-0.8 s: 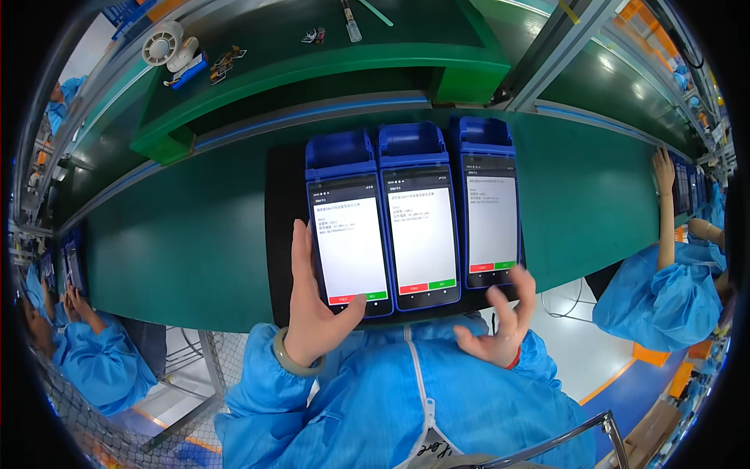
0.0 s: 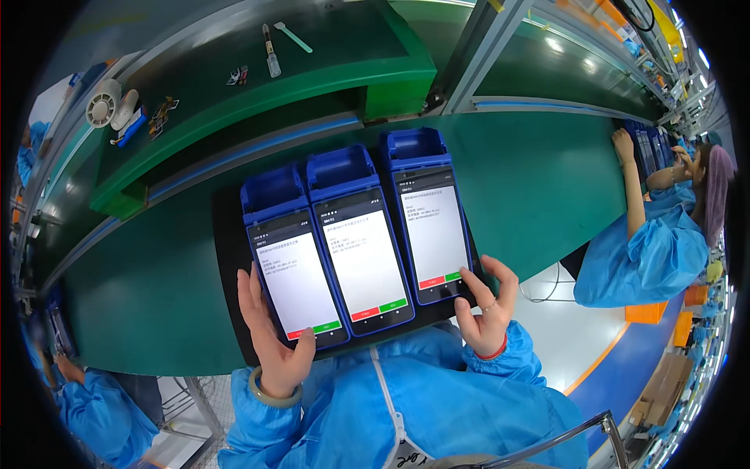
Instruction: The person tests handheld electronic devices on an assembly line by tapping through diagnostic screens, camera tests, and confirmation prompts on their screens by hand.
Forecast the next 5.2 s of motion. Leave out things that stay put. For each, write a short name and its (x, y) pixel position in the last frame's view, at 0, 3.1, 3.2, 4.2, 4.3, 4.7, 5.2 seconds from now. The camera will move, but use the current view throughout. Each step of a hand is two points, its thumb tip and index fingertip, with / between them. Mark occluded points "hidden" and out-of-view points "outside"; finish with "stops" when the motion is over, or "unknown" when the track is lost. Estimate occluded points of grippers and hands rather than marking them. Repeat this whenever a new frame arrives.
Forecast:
right hand: (458, 300)/(468, 274) (479, 278)/(492, 244) (475, 281)/(492, 247) (415, 319)/(464, 257) (428, 322)/(455, 282) (399, 355)/(390, 335) (444, 319)/(440, 299)

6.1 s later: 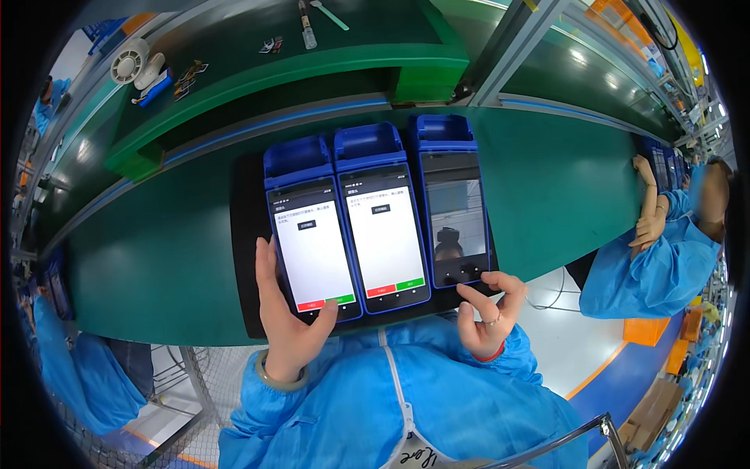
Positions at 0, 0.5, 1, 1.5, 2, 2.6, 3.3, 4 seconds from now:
left hand: (324, 303)/(265, 242) (320, 306)/(264, 244) (328, 301)/(264, 242) (346, 300)/(292, 242) (340, 283)/(283, 230) (343, 283)/(285, 231) (336, 286)/(281, 239) (332, 290)/(281, 241)
right hand: (462, 303)/(460, 289) (455, 301)/(456, 280) (420, 314)/(422, 286) (513, 273)/(517, 249) (494, 250)/(506, 223) (499, 230)/(503, 202) (506, 241)/(507, 216) (502, 251)/(504, 226)

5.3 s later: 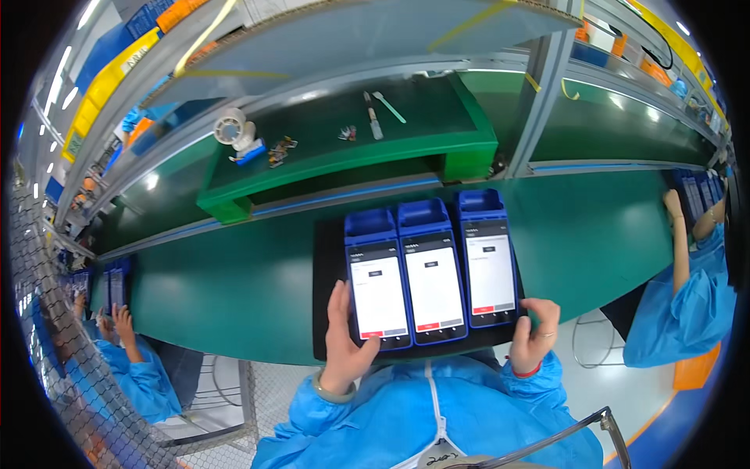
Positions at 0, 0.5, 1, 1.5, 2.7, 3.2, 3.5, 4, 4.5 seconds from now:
black foam tray: (417, 284) (417, 284) (417, 284) (417, 284) (417, 284) (417, 284) (417, 284) (425, 275) (507, 255)
blue handheld terminal: (377, 281) (377, 281) (377, 281) (377, 281) (377, 281) (377, 281) (377, 281) (386, 278) (506, 258)
blue handheld terminal: (432, 273) (432, 273) (432, 273) (432, 273) (432, 273) (432, 273) (432, 273) (437, 270) (545, 251)
blue handheld terminal: (487, 260) (487, 260) (487, 260) (487, 260) (487, 260) (487, 260) (487, 260) (494, 258) (585, 247)
left hand: (373, 336)/(342, 283) (368, 347)/(344, 284) (366, 347)/(344, 284) (369, 340)/(343, 285) (367, 352)/(346, 286) (358, 350)/(343, 282) (296, 298)/(285, 267) (329, 278)/(317, 255) (450, 260)/(430, 233)
right hand: (523, 318)/(527, 302) (481, 346)/(476, 333) (445, 352)/(442, 330) (489, 337)/(494, 317) (442, 359)/(439, 338) (488, 340)/(492, 319) (555, 300)/(566, 275) (708, 192)/(712, 184) (674, 141)/(671, 121)

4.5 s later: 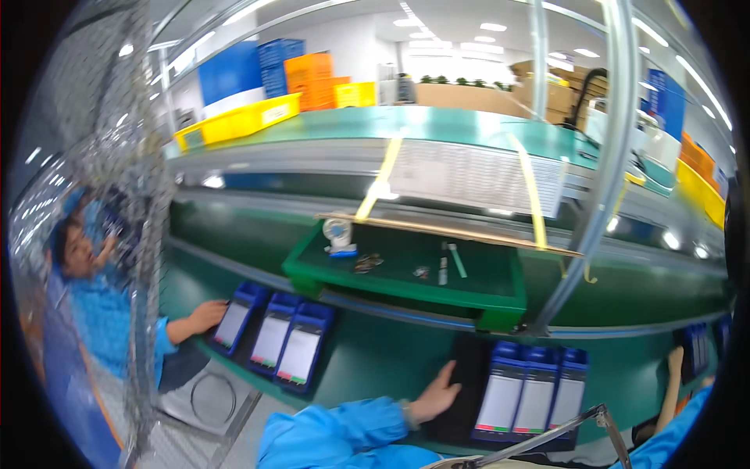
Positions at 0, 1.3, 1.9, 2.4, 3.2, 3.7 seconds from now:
black foam tray: (504, 393) (579, 407) stops
blue handheld terminal: (500, 393) (581, 405) stops
blue handheld terminal: (536, 395) (607, 397) stops
blue handheld terminal: (568, 395) (627, 389) stops
black foam tray: (267, 338) (265, 344) (278, 334) (354, 367) (421, 376) (421, 376)
blue handheld terminal: (237, 318) (230, 323) (248, 310) (311, 353) (375, 362) (383, 362)
blue handheld terminal: (273, 334) (277, 341) (277, 328) (356, 360) (437, 382) (429, 376)
blue handheld terminal: (304, 346) (310, 354) (305, 345) (397, 370) (478, 387) (470, 385)
left hand: (457, 385)/(448, 361) (200, 308)/(199, 308) (238, 296)/(240, 298) (288, 332)/(290, 327) (347, 361)/(344, 339) (363, 336)/(374, 325)
right hand: (666, 305)/(670, 287) (662, 353)/(660, 348) (454, 452)/(457, 445) (465, 430)/(477, 409) (482, 411)/(504, 389) (481, 374)/(495, 360)

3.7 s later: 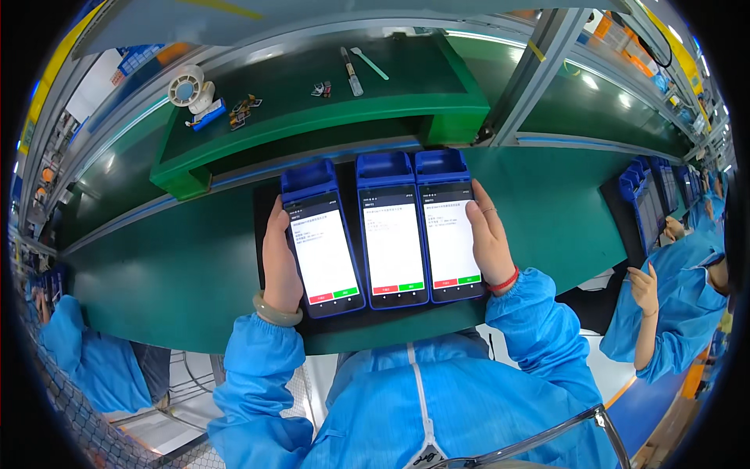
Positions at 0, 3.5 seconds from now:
left hand: (280, 213)/(290, 192) (397, 227)/(411, 188)
right hand: (465, 206)/(471, 183) (572, 355)/(587, 344)

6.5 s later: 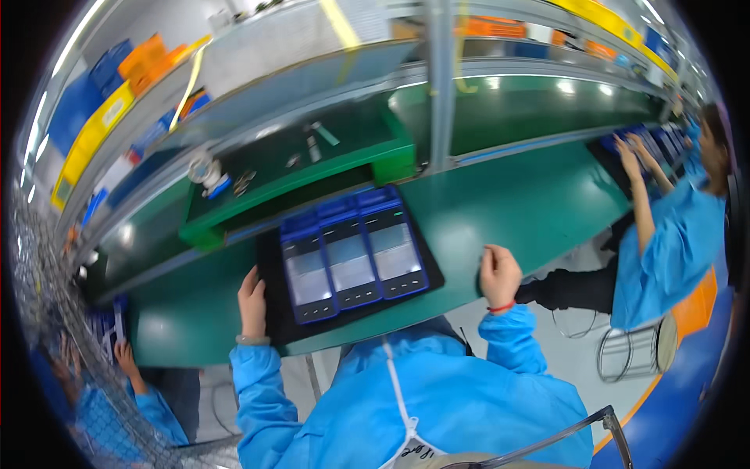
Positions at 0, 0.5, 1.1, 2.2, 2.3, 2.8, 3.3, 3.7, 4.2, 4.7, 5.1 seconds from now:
black foam tray: (348, 267) (348, 267) (348, 267) (348, 267) (348, 267) (348, 267) (348, 267) (348, 267) (350, 253) (353, 247) (354, 246)
left hand: (262, 281)/(256, 265) (291, 304)/(276, 275) (303, 332)/(280, 279) (314, 319)/(280, 281) (324, 312)/(283, 281) (309, 317)/(276, 283) (303, 317)/(274, 282) (260, 282)/(252, 262) (253, 255)/(247, 241) (241, 259)/(243, 250) (245, 254)/(246, 237)
right hand: (488, 252)/(488, 248) (422, 299)/(412, 285) (372, 325)/(354, 307) (451, 283)/(447, 269) (436, 295)/(428, 279) (414, 306)/(406, 289) (445, 283)/(447, 258) (406, 240)/(414, 216) (382, 203)/(384, 194) (378, 209)/(379, 194) (409, 219)/(412, 203)

